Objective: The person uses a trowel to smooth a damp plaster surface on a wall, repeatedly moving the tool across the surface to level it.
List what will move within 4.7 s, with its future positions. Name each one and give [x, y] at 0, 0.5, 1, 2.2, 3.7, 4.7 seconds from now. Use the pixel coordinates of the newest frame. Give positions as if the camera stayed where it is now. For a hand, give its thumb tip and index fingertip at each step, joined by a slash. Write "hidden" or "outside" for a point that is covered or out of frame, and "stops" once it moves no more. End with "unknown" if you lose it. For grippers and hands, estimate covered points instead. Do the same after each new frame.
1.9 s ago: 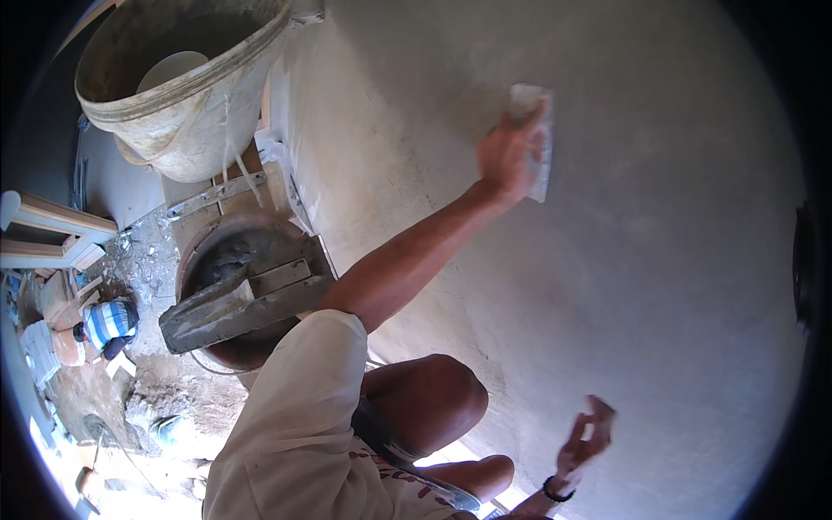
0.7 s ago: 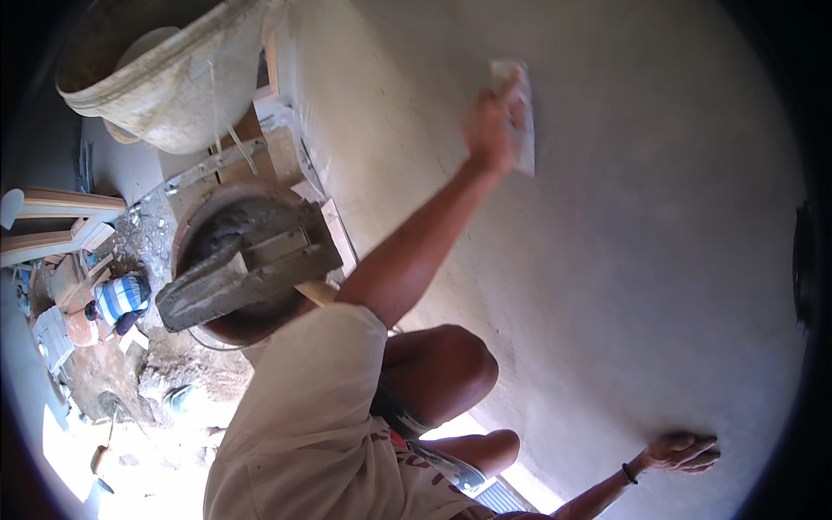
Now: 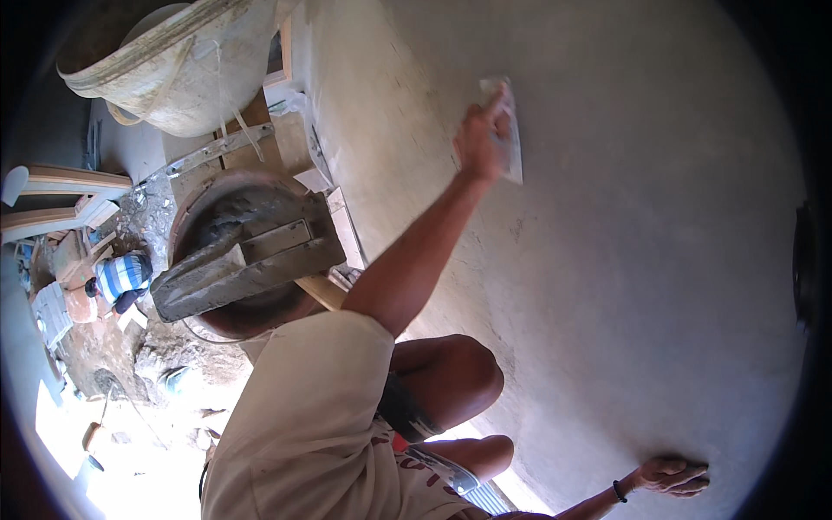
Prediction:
small rectangular plastering trowel: [504, 129] [495, 144] [520, 127] [600, 66] [697, 198] [669, 244]
left hand: [503, 117]/[504, 90] [490, 129]/[487, 107] [512, 112]/[507, 86] [567, 46]/[582, 11] [678, 207]/[717, 202] [665, 238]/[704, 210]

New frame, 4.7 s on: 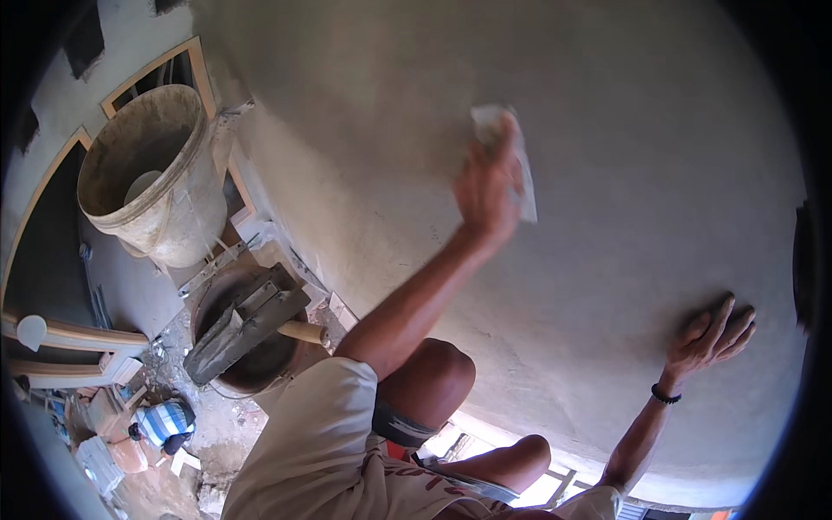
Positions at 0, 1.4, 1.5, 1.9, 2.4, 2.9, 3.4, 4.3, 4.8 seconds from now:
small rectangular plastering trowel: [508, 162] [571, 180] [541, 145] [505, 294] [460, 265] [544, 148] [673, 46] [715, 83] [668, 231]
left hand: [509, 161]/[509, 117] [534, 265]/[540, 215] [499, 267]/[504, 221] [362, 275]/[364, 248] [394, 286]/[400, 262] [415, 276]/[425, 251] [575, 122]/[528, 46] unknown
right hand: [711, 316]/[732, 294] [565, 215]/[591, 176] [540, 174]/[550, 131] [501, 312]/[488, 297] [458, 284]/[449, 265] [550, 196]/[556, 154] [688, 101]/[698, 51] [727, 147]/[743, 109] [674, 270]/[685, 238]

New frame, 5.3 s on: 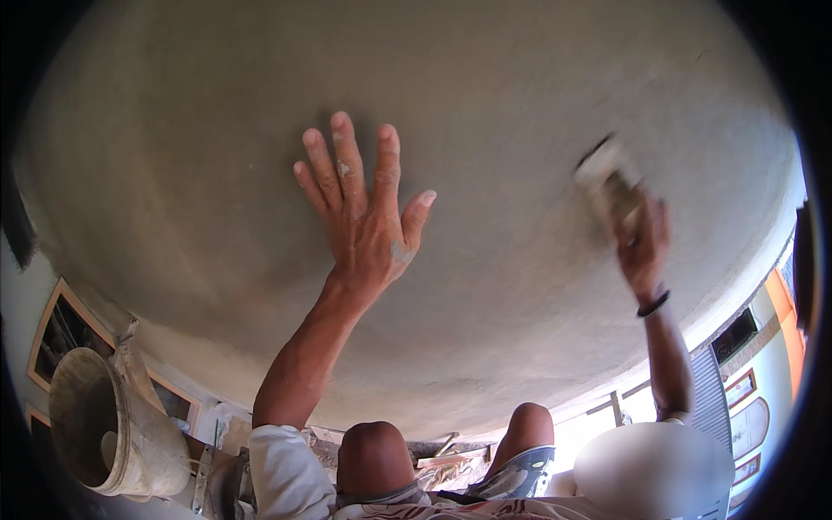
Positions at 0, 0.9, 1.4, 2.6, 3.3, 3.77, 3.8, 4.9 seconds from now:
small rectangular plastering trowel: [616, 190] [672, 167] [460, 209] [602, 119] [435, 31] outside outside [141, 65]
left hand: [429, 190]/[380, 123] [443, 196]/[402, 134] [276, 187]/[227, 164] [366, 231]/[311, 179] [465, 53]/[431, 5] outside outside [142, 46]/[140, 34]
right hand: [619, 212]/[634, 183] [672, 184]/[694, 165] [508, 222]/[480, 193] [599, 146]/[627, 115] [512, 116]/[498, 79] [666, 237]/[674, 220] [669, 238]/[678, 222] [665, 244]/[676, 223]

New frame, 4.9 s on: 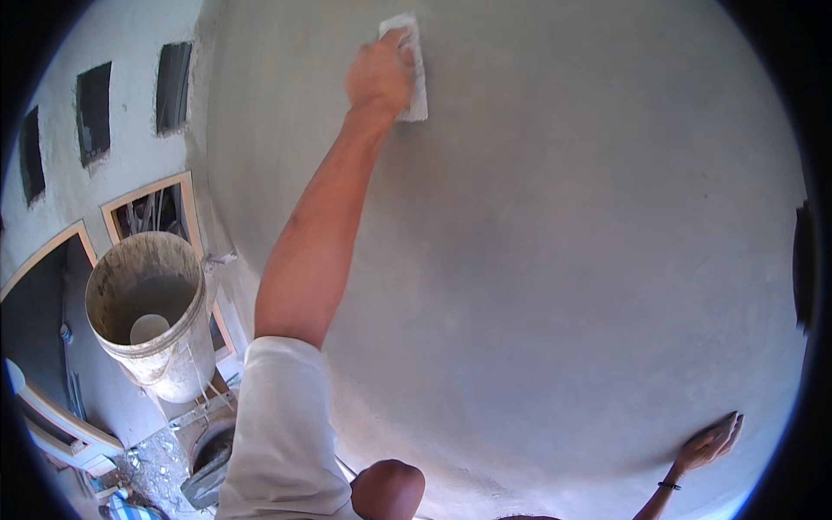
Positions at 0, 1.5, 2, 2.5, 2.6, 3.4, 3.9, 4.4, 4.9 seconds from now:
small rectangular plastering trowel: [407, 68] [446, 64] [392, 43] outside [404, 35] [485, 195] stops
left hand: [416, 52]/[413, 39] [452, 49]/[454, 35] [396, 25]/[386, 12] outside [411, 19]/[406, 3] [484, 224]/[511, 183] stops

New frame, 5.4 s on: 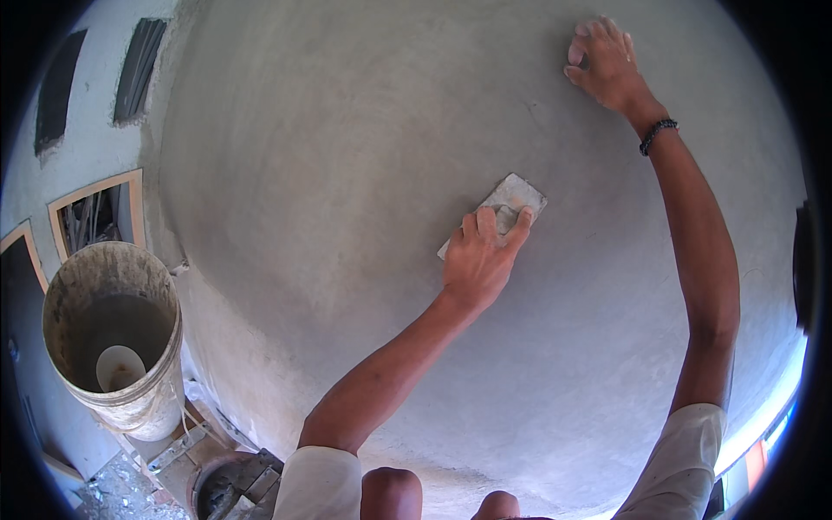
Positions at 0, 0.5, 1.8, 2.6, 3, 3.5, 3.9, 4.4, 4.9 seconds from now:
small rectangular plastering trowel: [497, 217] [494, 218] [605, 223] [587, 40] [523, 128] [471, 65] [513, 9] [661, 161] [630, 92]
left hand: [492, 245]/[526, 211] [490, 244]/[525, 211] [607, 249]/[620, 231] [602, 28]/[598, 14] [538, 115]/[539, 90] [489, 54]/[481, 36] outside [664, 176]/[664, 147] [612, 88]/[613, 67]
right hand: [579, 61]/[586, 51] [576, 82]/[577, 53] [721, 362]/[734, 347] [721, 372]/[730, 356] [715, 367]/[724, 351] [713, 370]/[724, 354] [714, 374]/[724, 358] [734, 349]/[743, 334] [781, 247]/[783, 237]

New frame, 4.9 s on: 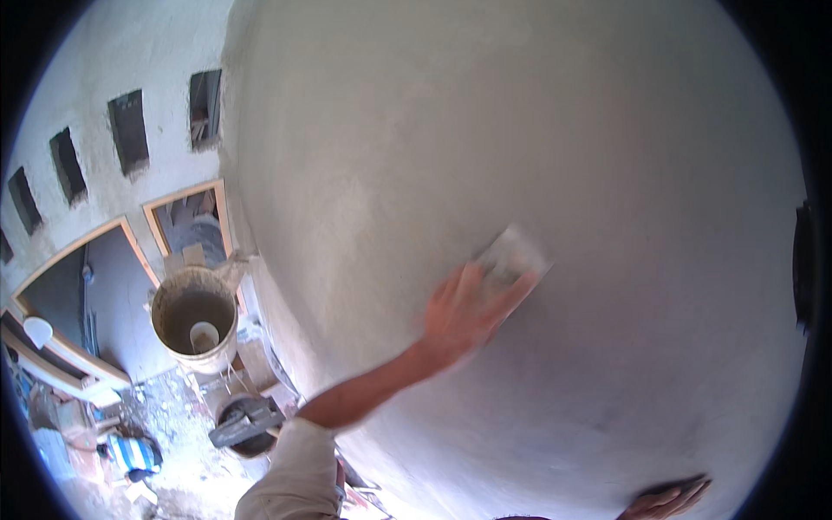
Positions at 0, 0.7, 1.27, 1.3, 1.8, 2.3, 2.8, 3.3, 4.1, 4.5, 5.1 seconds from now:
small rectangular plastering trowel: [503, 277] [393, 174] [437, 125] [417, 121] [421, 153] [482, 138] [417, 131] [495, 155] [391, 219] [394, 231] [402, 215]
left hand: [478, 272]/[493, 245] [412, 167]/[405, 139] [441, 133]/[437, 102] [425, 125]/[418, 96] [441, 154]/[435, 116] [463, 137]/[460, 106] [424, 125]/[416, 103] [482, 139]/[479, 113] [401, 214]/[390, 187] [399, 226]/[392, 205] [398, 209]/[391, 188]
right hand: [677, 491]/[703, 479] [704, 498]/[724, 488] [715, 481]/[730, 476] stops

